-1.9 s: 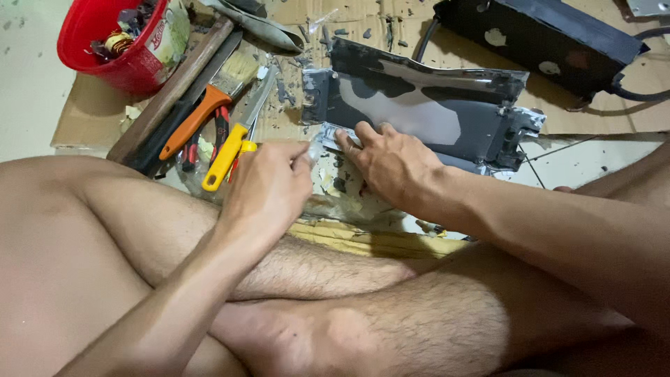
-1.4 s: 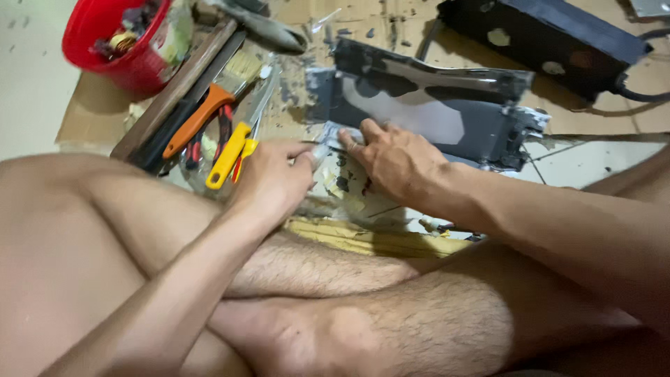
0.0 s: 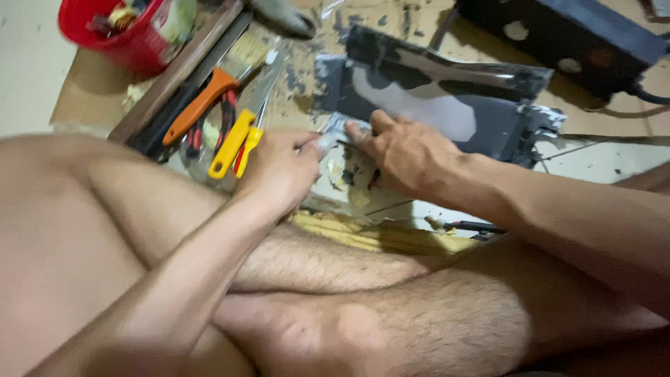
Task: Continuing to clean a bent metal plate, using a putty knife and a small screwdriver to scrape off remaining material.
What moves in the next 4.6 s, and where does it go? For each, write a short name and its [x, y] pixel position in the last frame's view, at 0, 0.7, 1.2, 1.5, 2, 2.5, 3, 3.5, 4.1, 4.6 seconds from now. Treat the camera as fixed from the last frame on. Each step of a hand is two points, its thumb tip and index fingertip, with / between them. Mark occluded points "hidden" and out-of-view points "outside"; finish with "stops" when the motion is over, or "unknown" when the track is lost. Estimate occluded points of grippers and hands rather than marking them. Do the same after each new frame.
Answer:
bent black-coated metal plate: [433, 103] [419, 124] [419, 115] [413, 118] [413, 116] [411, 116] [409, 122] [408, 123] [399, 126] [398, 121]
amber-handled scraping tool: [312, 145] hidden hidden hidden hidden hidden [313, 129] hidden hidden hidden
left hand: [314, 144]/[323, 140] [317, 149]/[327, 131] [305, 141]/[319, 142] [314, 156]/[325, 162] [294, 142]/[305, 147] [289, 140]/[302, 157] [295, 141]/[298, 153] [275, 142]/[280, 159] [322, 165]/[317, 160] [303, 162]/[314, 160]
right hand: [375, 179]/[355, 131] [457, 98]/[467, 97] [461, 85]/[466, 92] [459, 81]/[466, 97] [452, 93]/[462, 98] [460, 86]/[462, 101] [464, 93]/[459, 112] [459, 94]/[460, 113] [457, 99]/[451, 108] [457, 97]/[445, 104]

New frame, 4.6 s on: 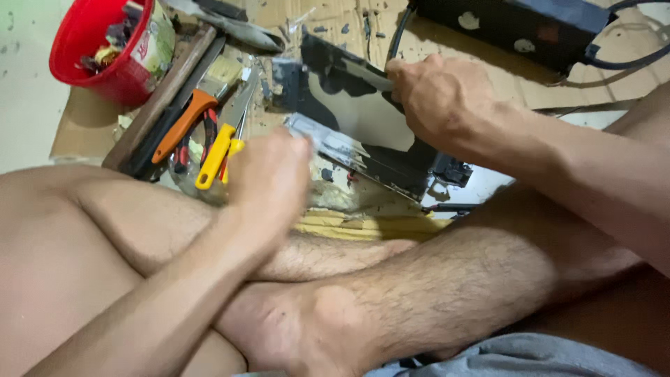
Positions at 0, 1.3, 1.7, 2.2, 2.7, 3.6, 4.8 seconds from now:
left hand: [281, 164]/[292, 161] [295, 165]/[301, 161] [265, 150]/[268, 156] [290, 156]/[281, 168] [271, 167]/[275, 167] [286, 163]/[286, 162] [302, 167]/[309, 159]
right hand: [417, 85]/[407, 94] [411, 90]/[407, 85] [419, 79]/[406, 95] [400, 98]/[409, 94] [412, 88]/[414, 89] [415, 88]/[407, 87] [404, 81]/[410, 89]

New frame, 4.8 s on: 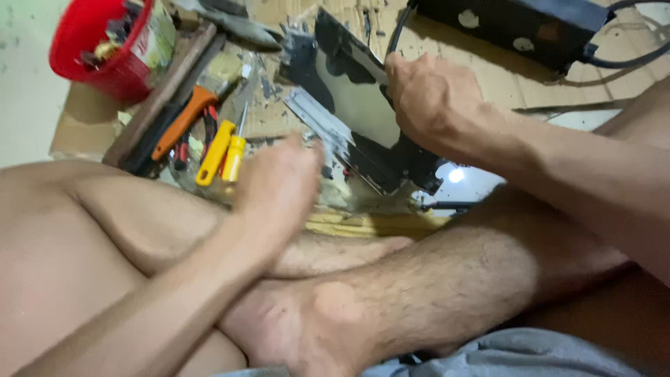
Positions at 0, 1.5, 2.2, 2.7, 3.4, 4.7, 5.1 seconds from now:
bent black-coated metal plate: [360, 105] [401, 85] [398, 93] [398, 94] [394, 94] stops
amber-handled scraping tool: [308, 140] [309, 134] [306, 81] [332, 101] [303, 96] [290, 98] [294, 108]
left hand: [302, 164]/[309, 156] [317, 141]/[315, 123] [320, 75]/[313, 76] [347, 107]/[339, 94] [317, 87]/[303, 91] [291, 84]/[286, 94] [299, 98]/[281, 104]
right hand: [405, 79]/[410, 87] [442, 57]/[436, 55] [424, 79]/[444, 77] [426, 84]/[441, 80] [422, 82]/[443, 80] [420, 88]/[431, 79] [419, 87]/[435, 81]

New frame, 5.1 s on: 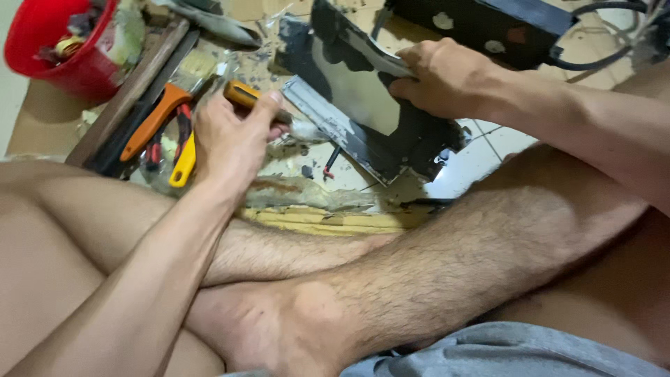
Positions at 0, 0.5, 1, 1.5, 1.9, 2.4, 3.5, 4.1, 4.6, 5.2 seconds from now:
amber-handled scraping tool: [268, 107] [269, 102] [263, 97] [259, 96] [256, 96] [263, 95] [272, 101] [273, 105] [274, 110] [270, 99]
left hand: [273, 97]/[255, 103] [277, 90]/[266, 103] [268, 86]/[259, 103] [263, 87]/[253, 99] [261, 85]/[249, 102] [274, 86]/[267, 94] [293, 101]/[291, 111] [296, 106]/[290, 130] [297, 108]/[297, 133] [288, 101]/[281, 128]
right hand: [394, 87]/[410, 81] [393, 84]/[407, 82] [394, 84]/[407, 82] [389, 85]/[404, 75] [391, 85]/[404, 83] [388, 87]/[402, 77] [388, 85]/[395, 65] [389, 84]/[407, 80] [390, 88]/[404, 83] [392, 86]/[404, 85]

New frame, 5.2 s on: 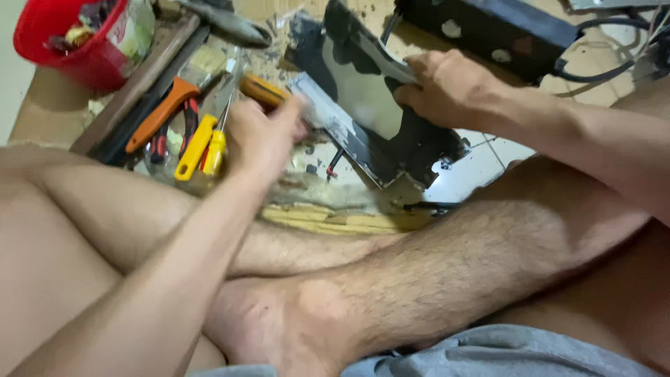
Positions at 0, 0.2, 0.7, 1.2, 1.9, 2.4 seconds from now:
left hand: [297, 101]/[290, 128] [293, 105]/[296, 126] [287, 103]/[282, 127] [302, 109]/[300, 125] [291, 100]/[280, 127] [288, 98]/[285, 111]
right hand: [399, 89]/[411, 88] [396, 89]/[411, 91] [394, 89]/[403, 69] [398, 94]/[424, 92] [398, 96]/[411, 90] [393, 95]/[407, 89]

